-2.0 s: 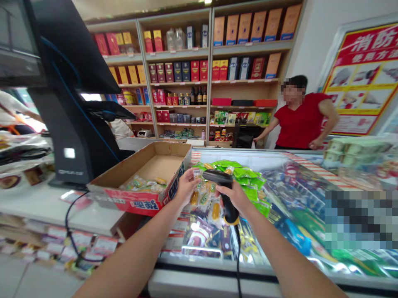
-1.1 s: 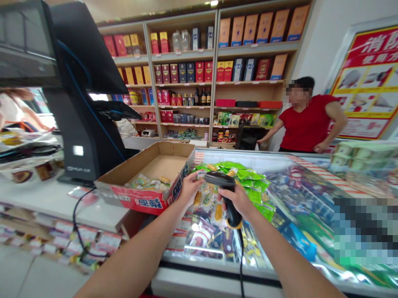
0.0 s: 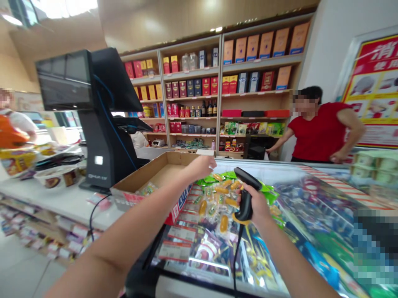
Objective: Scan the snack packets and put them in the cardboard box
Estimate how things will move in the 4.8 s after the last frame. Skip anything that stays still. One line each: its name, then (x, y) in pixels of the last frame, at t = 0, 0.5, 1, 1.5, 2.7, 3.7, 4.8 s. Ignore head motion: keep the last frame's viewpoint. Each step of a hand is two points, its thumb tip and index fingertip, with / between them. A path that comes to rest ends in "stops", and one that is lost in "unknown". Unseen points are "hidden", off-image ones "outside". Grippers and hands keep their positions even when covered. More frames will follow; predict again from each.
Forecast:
black and yellow barcode scanner: (246, 195) (245, 196) (243, 198) (242, 199) (232, 208) (249, 194) (246, 196)
small clear snack packet: hidden hidden (157, 181) (177, 155) (206, 189) (223, 180) hidden
right hand: (241, 182)/(242, 187) (239, 184)/(240, 188) (237, 185)/(238, 189) (235, 186)/(237, 190) (221, 200)/(223, 208) (244, 181)/(245, 186) (241, 183)/(243, 188)

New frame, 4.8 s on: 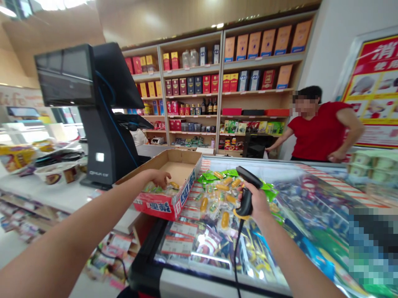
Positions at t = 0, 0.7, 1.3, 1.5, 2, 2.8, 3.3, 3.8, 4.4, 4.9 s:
black and yellow barcode scanner: (247, 193) (246, 194) (240, 199) (235, 203) (234, 204) (247, 194) (256, 188) (252, 190) (250, 192) (246, 194)
small clear snack packet: (169, 184) (173, 163) (208, 185) (208, 185) (208, 185) (211, 185) (239, 187) hidden hidden hidden
clear packet with orange snack: (175, 185) (175, 185) (175, 185) (175, 185) (175, 185) (175, 185) (175, 185) (175, 185) (177, 176) (213, 179)
left hand: (165, 191)/(169, 184) (178, 166)/(174, 164) (214, 189)/(206, 181) (214, 190)/(206, 182) (211, 190)/(208, 182) (213, 188)/(210, 182) (237, 192)/(238, 184) (183, 172)/(186, 171) (180, 176)/(179, 173) (214, 177)/(215, 174)
right hand: (242, 180)/(244, 185) (240, 181)/(242, 186) (232, 189)/(231, 192) (225, 195)/(226, 199) (223, 196)/(225, 201) (241, 181)/(242, 185) (252, 176)/(253, 182) (249, 178)/(250, 183) (246, 179)/(247, 184) (241, 181)/(242, 186)

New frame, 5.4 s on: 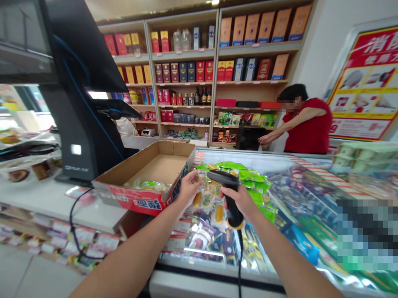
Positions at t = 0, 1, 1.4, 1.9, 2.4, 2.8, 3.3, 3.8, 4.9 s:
black and yellow barcode scanner: (231, 197) (230, 199) (231, 198) (251, 181) (250, 182) (245, 183) (243, 185) (242, 186) (236, 190)
clear packet with orange snack: (201, 177) (202, 177) (201, 178) (215, 171) hidden hidden hidden hidden hidden
small clear snack packet: hidden hidden hidden hidden hidden hidden (166, 183) (167, 182) (198, 183)
left hand: (208, 182)/(203, 172) (206, 182)/(204, 174) (205, 182)/(204, 173) (217, 173)/(222, 166) (220, 166)/(220, 163) (155, 185)/(163, 182) (161, 186)/(171, 184) (164, 185)/(170, 182) (194, 167)/(202, 174)
right hand: (220, 188)/(222, 195) (219, 192)/(220, 197) (221, 189)/(222, 196) (248, 169)/(248, 174) (247, 170)/(247, 175) (241, 172)/(242, 176) (238, 173)/(239, 177) (237, 174)/(237, 178) (230, 178)/(229, 183)

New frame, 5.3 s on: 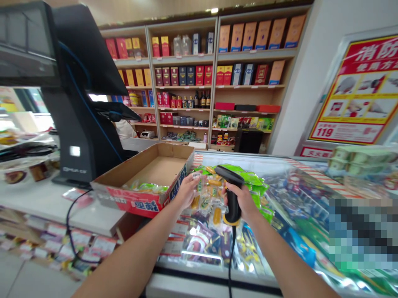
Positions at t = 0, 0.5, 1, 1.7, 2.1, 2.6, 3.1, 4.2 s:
black and yellow barcode scanner: (232, 195) (227, 200) (227, 201) (245, 185) (245, 184) (242, 186) (241, 187) (229, 198)
small clear snack packet: (198, 180) (197, 177) (198, 178) (209, 174) hidden hidden hidden hidden
green snack packet: (148, 187) (148, 187) (148, 187) (148, 187) (148, 187) (148, 187) (148, 187) (200, 169)
left hand: (202, 177)/(203, 173) (204, 180)/(200, 173) (205, 181)/(201, 175) (216, 171)/(215, 172) (219, 166)/(218, 158) (154, 176)/(158, 172) (143, 184)/(147, 180) (197, 174)/(192, 176)
right hand: (225, 184)/(224, 188) (217, 192)/(218, 197) (215, 194)/(217, 201) (242, 172)/(242, 178) (242, 173)/(243, 178) (238, 175)/(239, 179) (237, 175)/(238, 180) (219, 190)/(223, 196)

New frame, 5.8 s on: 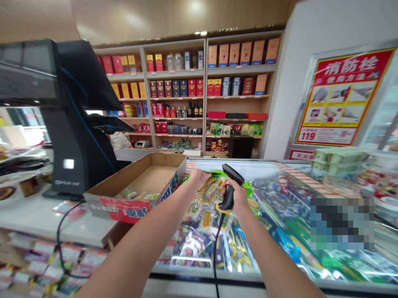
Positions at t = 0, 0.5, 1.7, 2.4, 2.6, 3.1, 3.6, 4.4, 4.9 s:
black and yellow barcode scanner: (229, 189) (229, 189) (223, 194) (214, 204) (214, 204) (214, 205) (230, 191) (237, 186) (230, 188)
small clear snack packet: hidden hidden (197, 183) (188, 179) (186, 178) (187, 179) (194, 176) hidden hidden
right hand: (226, 178)/(228, 183) (225, 178)/(226, 183) (217, 183)/(216, 189) (204, 200)/(207, 203) (204, 200)/(206, 204) (204, 200)/(207, 207) (223, 181)/(223, 185) (233, 173)/(234, 179) (226, 177)/(228, 182)

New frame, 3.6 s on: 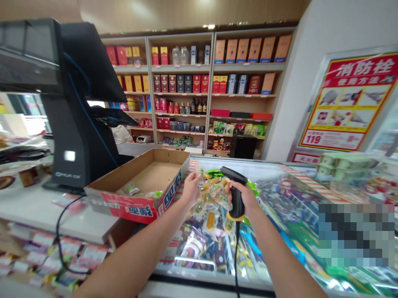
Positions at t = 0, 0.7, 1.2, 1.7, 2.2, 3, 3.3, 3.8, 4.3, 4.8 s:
black and yellow barcode scanner: (236, 193) (244, 187) (237, 190) (235, 191) (234, 192) (222, 203) (223, 202) (231, 195) (242, 188) (240, 188)
small clear snack packet: (131, 190) (131, 190) (131, 190) (140, 171) (201, 177) (197, 183) (197, 183) (199, 186) hidden hidden
left hand: (204, 173)/(202, 176) (209, 169)/(208, 170) (135, 186)/(136, 183) (138, 175)/(136, 170) (209, 181)/(202, 175) (202, 187)/(198, 182) (201, 188)/(199, 182) (203, 188)/(199, 186) (194, 180)/(196, 175) (145, 198)/(152, 196)
right hand: (230, 181)/(230, 186) (240, 174)/(241, 180) (233, 178)/(234, 183) (231, 180)/(232, 184) (229, 181)/(229, 185) (213, 197)/(215, 205) (212, 197)/(215, 205) (225, 183)/(226, 188) (238, 177)/(239, 182) (236, 177)/(238, 182)

